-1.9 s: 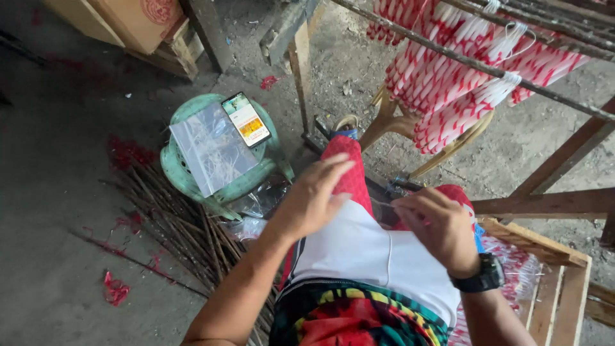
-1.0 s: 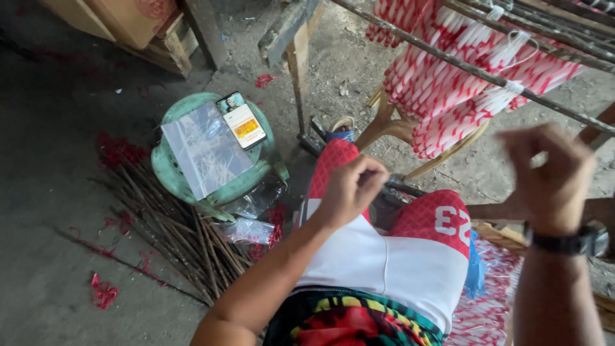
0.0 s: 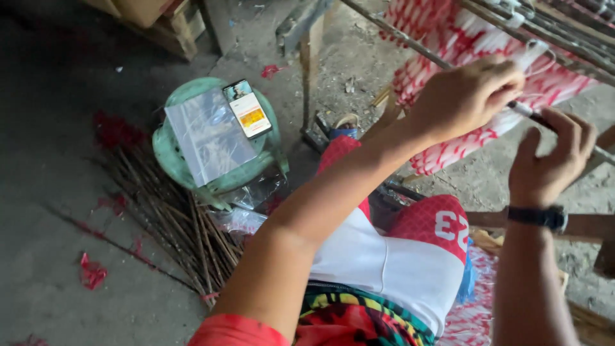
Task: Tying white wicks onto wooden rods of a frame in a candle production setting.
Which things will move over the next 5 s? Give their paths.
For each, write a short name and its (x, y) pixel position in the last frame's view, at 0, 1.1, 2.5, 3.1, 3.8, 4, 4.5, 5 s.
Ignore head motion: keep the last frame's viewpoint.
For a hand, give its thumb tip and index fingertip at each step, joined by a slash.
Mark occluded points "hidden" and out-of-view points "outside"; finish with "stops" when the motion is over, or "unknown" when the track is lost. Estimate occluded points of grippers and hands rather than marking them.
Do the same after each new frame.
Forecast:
short white wick string: (522, 85) (490, 141) (497, 100) (506, 94) (490, 107) (496, 107) (508, 110) (507, 108)
left hand: (515, 90)/(510, 89) (483, 142)/(481, 136) (499, 73)/(483, 85) (492, 75)/(484, 83) (492, 76)/(484, 85) (492, 74)/(484, 85) (490, 81)/(496, 75) (499, 83)/(486, 87)
right hand: (537, 132)/(544, 112) (498, 143)/(501, 148) (506, 111)/(515, 122) (524, 103)/(529, 108) (499, 104)/(530, 131) (507, 107)/(524, 129) (521, 107)/(520, 115) (500, 116)/(532, 93)

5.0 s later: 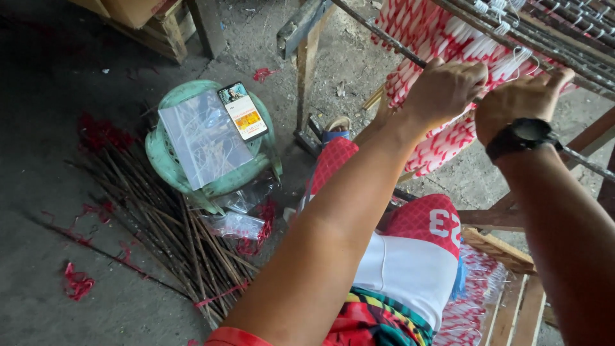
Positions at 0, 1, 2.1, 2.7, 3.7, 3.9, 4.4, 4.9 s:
left hand: (485, 84)/(473, 87) (485, 93)/(478, 90) (489, 90)/(485, 89) (487, 86)/(489, 85) (488, 94)/(481, 100) (478, 85)/(486, 87) (497, 81)/(492, 79) (495, 79)/(491, 83)
right hand: (486, 115)/(514, 93) (504, 105)/(506, 121) (502, 105)/(503, 113) (505, 104)/(504, 113) (504, 105)/(504, 113) (504, 105)/(509, 119) (506, 105)/(506, 115) (507, 107)/(507, 115)

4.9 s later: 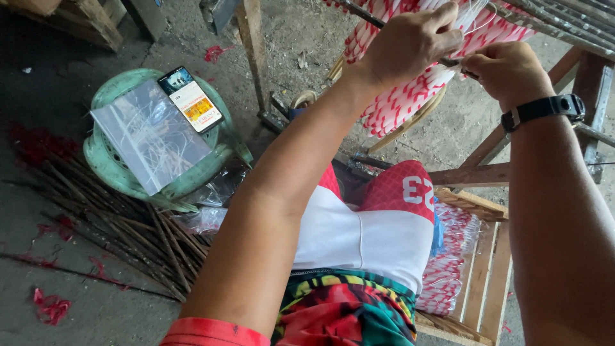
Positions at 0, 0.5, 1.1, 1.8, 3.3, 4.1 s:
short white wick string: (455, 66) (454, 64) (452, 62) (450, 60) (443, 51) hidden
left hand: (450, 32)/(446, 38) (465, 50)/(457, 47) (436, 37)/(442, 52) (449, 33)/(440, 50) (457, 16)/(450, 20) (461, 15)/(456, 13)
right hand: (466, 62)/(466, 71) (458, 59)/(466, 76) (494, 54)/(482, 52) (460, 54)/(461, 62) (446, 56)/(446, 69) (452, 52)/(480, 32)

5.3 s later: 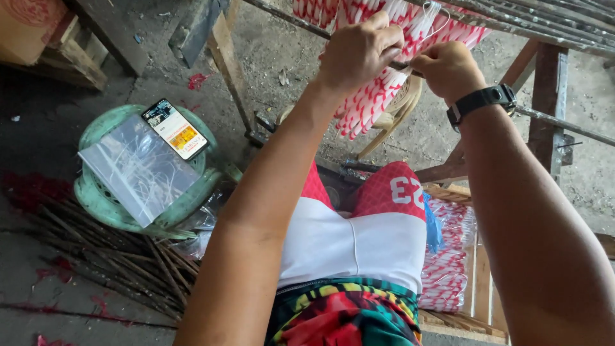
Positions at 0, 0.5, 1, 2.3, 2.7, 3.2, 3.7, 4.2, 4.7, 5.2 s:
short white wick string: (406, 68) (404, 69) (409, 69) (404, 59) (406, 59) (414, 52) (402, 64) (401, 65) (404, 63) (417, 54)
left hand: (399, 44)/(393, 50) (404, 45)/(397, 49) (412, 58)/(394, 67) (407, 50)/(397, 59) (388, 43)/(389, 54) (412, 48)/(404, 54) (459, 126)/(459, 98) (393, 321)/(415, 271) (396, 325)/(443, 273) (410, 62)/(408, 64)
right hand: (412, 61)/(414, 71) (413, 60)/(415, 71) (413, 60)/(415, 72) (407, 58)/(410, 60) (438, 48)/(445, 51) (407, 60)/(403, 62) (422, 57)/(426, 50) (405, 53)/(407, 52) (409, 50)/(410, 47) (424, 37)/(422, 36)

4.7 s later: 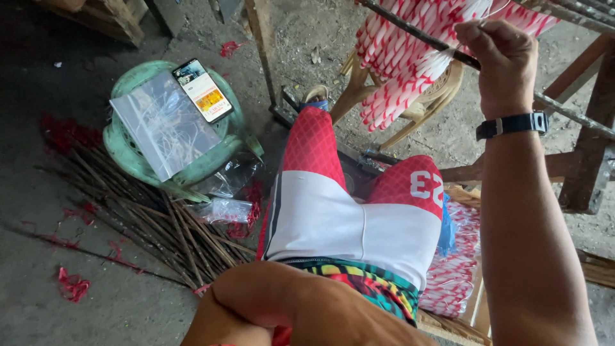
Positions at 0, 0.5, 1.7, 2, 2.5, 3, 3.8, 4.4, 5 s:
short white wick string: (455, 45) (472, 36) (498, 17) (493, 21) (492, 23) (534, 12) (519, 27) (500, 69) (473, 64)
left hand: (401, 317)/(461, 273) (465, 41)/(462, 42) (479, 33)/(473, 26) (467, 35)/(461, 35) (464, 39)/(464, 36) (536, 26)/(532, 14) (497, 27)/(510, 10) (490, 74)/(491, 60) (475, 58)/(471, 60)
right hand: (463, 30)/(466, 27) (483, 18)/(482, 16) (533, 14)/(524, 5) (539, 14)/(530, 4) (547, 12)/(535, 6) (541, 4)/(541, 1) (528, 15)/(531, 34) (475, 64)/(467, 63) (480, 51)/(480, 57)

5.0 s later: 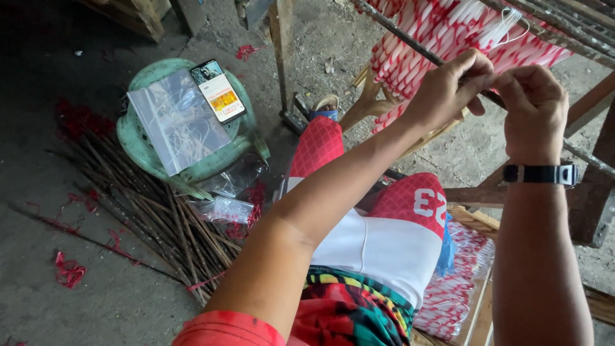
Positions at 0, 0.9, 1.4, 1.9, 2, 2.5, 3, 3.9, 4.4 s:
short white wick string: (491, 86) (497, 82) (500, 81) (498, 80) (496, 80) (498, 79) (507, 79) (496, 74) (496, 69)
left hand: (494, 81)/(490, 83) (500, 80)/(488, 70) (499, 79)/(496, 76) (495, 72)/(492, 77) (496, 71)/(492, 79) (497, 74)/(494, 74) (483, 101)/(483, 82) (491, 72)/(488, 75) (497, 73)/(491, 60)

